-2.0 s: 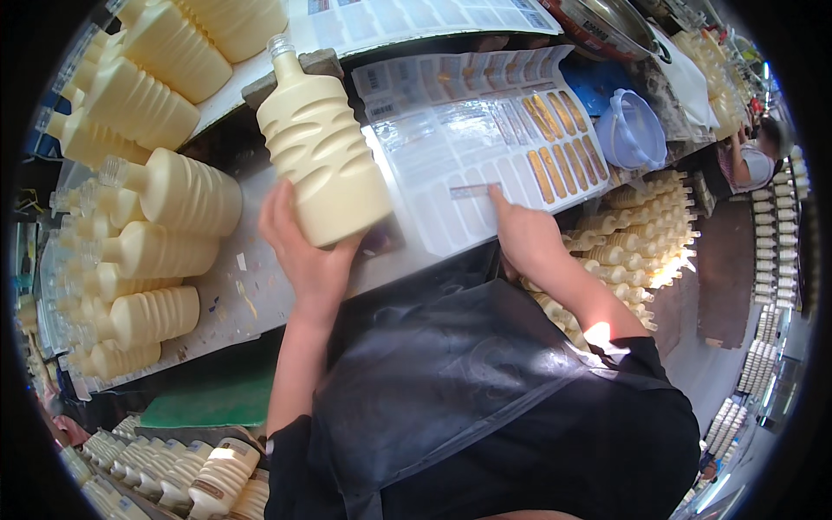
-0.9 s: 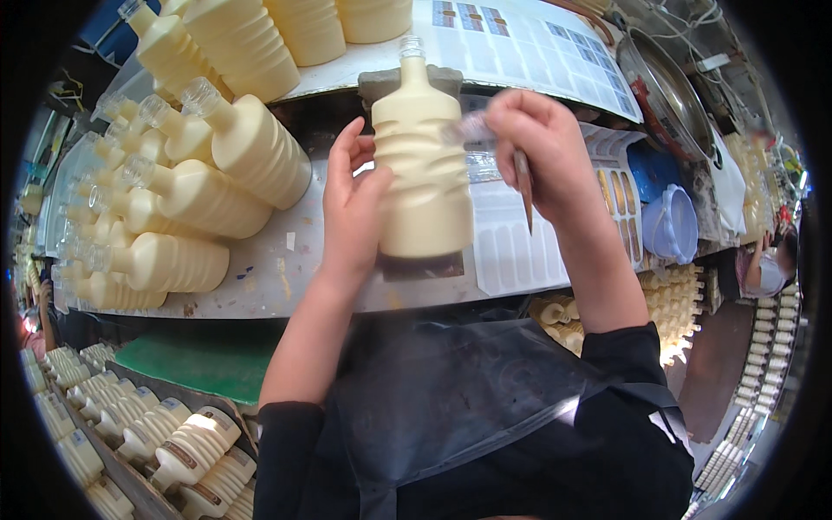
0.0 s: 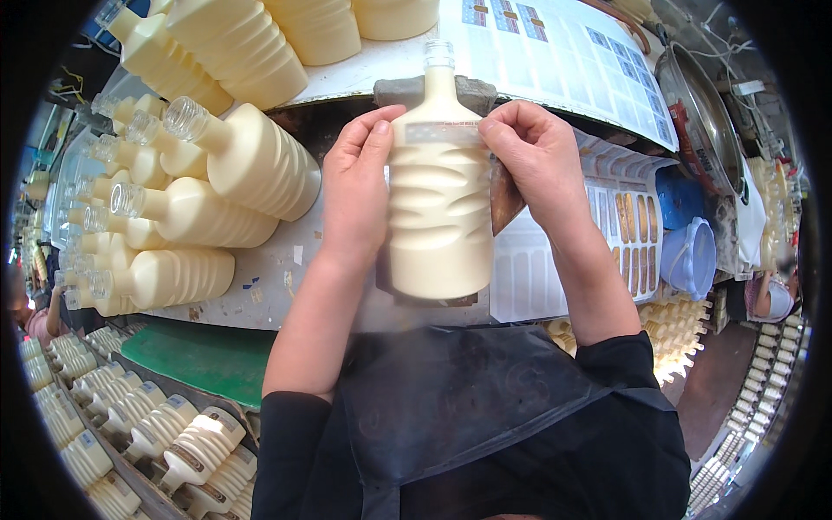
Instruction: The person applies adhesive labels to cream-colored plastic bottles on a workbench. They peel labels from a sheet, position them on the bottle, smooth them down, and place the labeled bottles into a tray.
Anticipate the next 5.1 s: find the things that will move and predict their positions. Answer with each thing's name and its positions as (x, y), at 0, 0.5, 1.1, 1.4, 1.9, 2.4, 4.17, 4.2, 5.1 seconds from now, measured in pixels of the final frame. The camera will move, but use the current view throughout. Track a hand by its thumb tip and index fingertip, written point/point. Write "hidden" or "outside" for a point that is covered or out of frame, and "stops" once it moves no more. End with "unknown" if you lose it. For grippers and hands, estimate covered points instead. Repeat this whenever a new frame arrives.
left hand: (391, 122)/(400, 110) (406, 138)/(402, 114) (415, 126)/(407, 114) (410, 128)/(404, 114) (409, 126)/(400, 115) (408, 127)/(398, 115) (426, 151)/(392, 108) (426, 143)/(399, 108) (421, 134)/(405, 111)

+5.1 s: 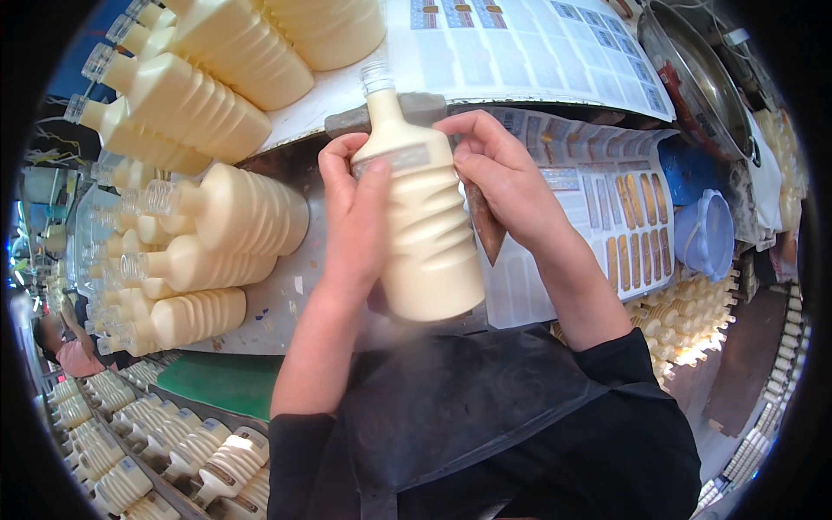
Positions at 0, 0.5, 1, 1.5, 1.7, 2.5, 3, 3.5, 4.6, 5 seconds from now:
narrow strip label: (395, 160) (394, 160) (395, 159) (390, 161) (390, 163) (418, 153) (402, 157) (404, 157) (420, 152) (424, 151)
flat brown scraper: (485, 224) (466, 227) (482, 221) (479, 267) (477, 269) (502, 230) (481, 213) (479, 212) (500, 215) (508, 216)
left hand: (379, 162)/(365, 139) (385, 154)/(365, 142) (387, 154)/(363, 141) (363, 170)/(347, 145) (369, 201)/(366, 161) (420, 199)/(371, 158) (352, 153)/(364, 142) (357, 155)/(366, 141) (427, 193)/(362, 150) (427, 193)/(359, 153)
right hand: (454, 151)/(437, 135) (421, 150)/(441, 138) (445, 136)/(438, 131) (467, 182)/(453, 154) (470, 188)/(455, 158) (476, 174)/(458, 145) (438, 135)/(445, 136) (442, 131)/(442, 136) (473, 165)/(452, 144) (476, 164)/(456, 142)

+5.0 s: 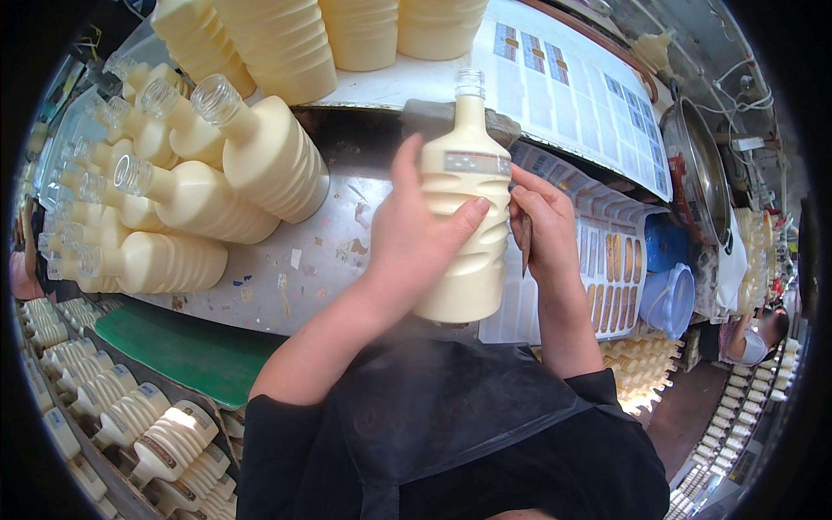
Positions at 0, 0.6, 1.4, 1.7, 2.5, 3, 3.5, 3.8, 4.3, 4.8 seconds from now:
narrow strip label: (476, 164) (460, 164) (463, 165) (454, 164) (450, 165) (455, 165) stops
flat brown scraper: (526, 243) (515, 235) (517, 226) (505, 236) (500, 240) (516, 203) (513, 191) (511, 182) (471, 170) (488, 128)
left hand: (477, 201)/(414, 144) (410, 139)/(426, 142) (416, 138)/(419, 137) (456, 156)/(419, 135) (453, 155)/(421, 139) (450, 153)/(421, 138) (440, 146)/(421, 136) (418, 137)/(427, 142) (414, 144)/(440, 145) (430, 153)/(442, 151)
right hand: (515, 190)/(497, 166) (502, 160)/(494, 160) (510, 152)/(495, 154) (494, 157)/(489, 156) (489, 159)/(486, 155) (524, 152)/(515, 142) (524, 175)/(526, 155) (527, 174)/(532, 151) (480, 213)/(472, 185) (503, 128)/(518, 94)

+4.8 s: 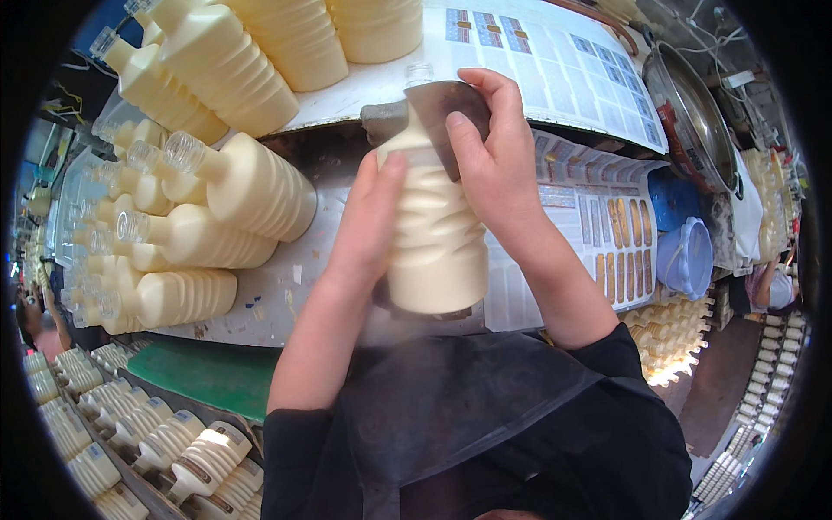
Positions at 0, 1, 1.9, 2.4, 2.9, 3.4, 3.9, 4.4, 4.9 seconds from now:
narrow strip label: (426, 155) (427, 154) (443, 158) (433, 161) (428, 161) (431, 154) (434, 153) (428, 160) (420, 159)
flat brown scraper: (443, 117) (437, 104) (500, 197) (490, 218) (487, 217) (408, 164) (438, 133) (461, 110) (463, 126)
left hand: (395, 153)/(412, 148) (471, 199)/(397, 147) (404, 141)/(403, 149) (403, 146)/(412, 140) (386, 147)/(408, 137) (370, 155)/(378, 148) (314, 180)/(353, 149) (449, 228)/(390, 152) (443, 227)/(369, 157)
right hand: (457, 113)/(467, 75) (448, 102)/(451, 61) (476, 129)/(472, 124) (454, 151)/(459, 145) (457, 149)/(459, 148) (433, 203)/(412, 183) (388, 199)/(379, 187) (475, 121)/(490, 80) (483, 137)/(489, 95)

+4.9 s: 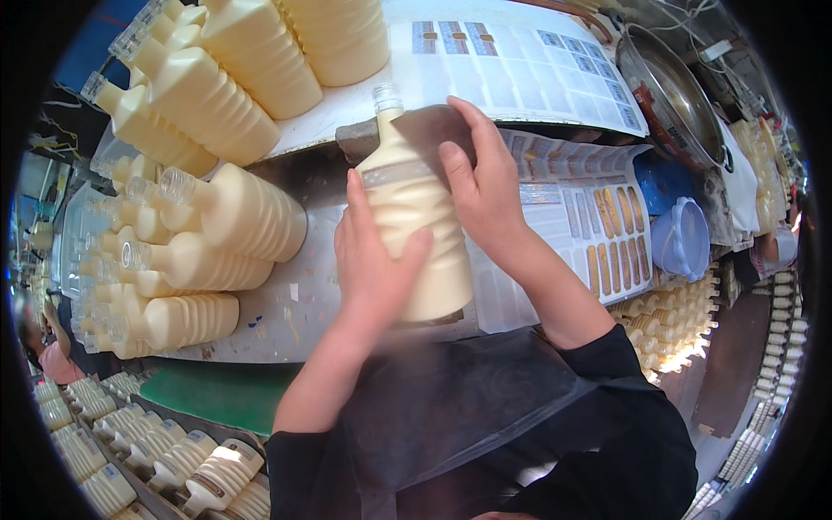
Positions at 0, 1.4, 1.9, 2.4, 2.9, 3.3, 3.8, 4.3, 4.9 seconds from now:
flat brown scraper: (433, 136) (455, 166) (570, 193) (585, 199) (600, 205) (564, 254) (490, 338) (480, 325) (485, 323)
barcode label: hidden (629, 117) (629, 117) (619, 114) (579, 161) (420, 291) (424, 279) stops
left hand: (424, 235)/(349, 175) (431, 243)/(357, 176) (416, 246)/(340, 188) (411, 266)/(347, 207) (435, 305)/(365, 232) (425, 304)/(365, 232) (408, 273)/(371, 232) (425, 276)/(371, 232) (403, 281)/(368, 231)
right hand: (453, 145)/(455, 103) (465, 168)/(470, 142) (584, 142)/(580, 142) (616, 140)/(617, 122) (586, 150)/(584, 147) (459, 296)/(434, 291) (461, 303)/(474, 289) (441, 269)/(473, 272) (446, 265)/(471, 270)

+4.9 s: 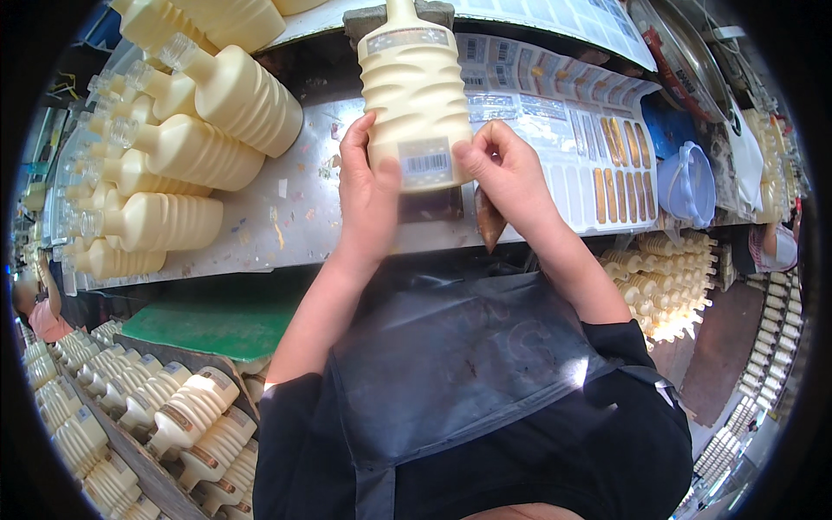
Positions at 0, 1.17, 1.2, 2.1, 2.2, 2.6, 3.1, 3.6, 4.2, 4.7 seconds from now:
flat brown scraper: (489, 220) (489, 220) (486, 221) (480, 223) (480, 222) (479, 223) (455, 143) (474, 162) (486, 190) (474, 223)
left hand: (402, 157)/(367, 113) (402, 156)/(366, 114) (403, 157)/(366, 114) (423, 166)/(369, 116) (424, 166)/(368, 117) (423, 165)/(368, 117) (437, 172)/(370, 114) (384, 159)/(362, 117) (410, 147)/(368, 117) (400, 147)/(365, 121)
right hand: (449, 151)/(475, 163) (446, 152)/(476, 158) (446, 152)/(475, 157) (438, 159)/(481, 157) (439, 159)/(482, 157) (438, 162)/(482, 159) (454, 143)/(450, 111) (481, 167)/(484, 140) (473, 133)/(473, 122) (440, 164)/(469, 110)

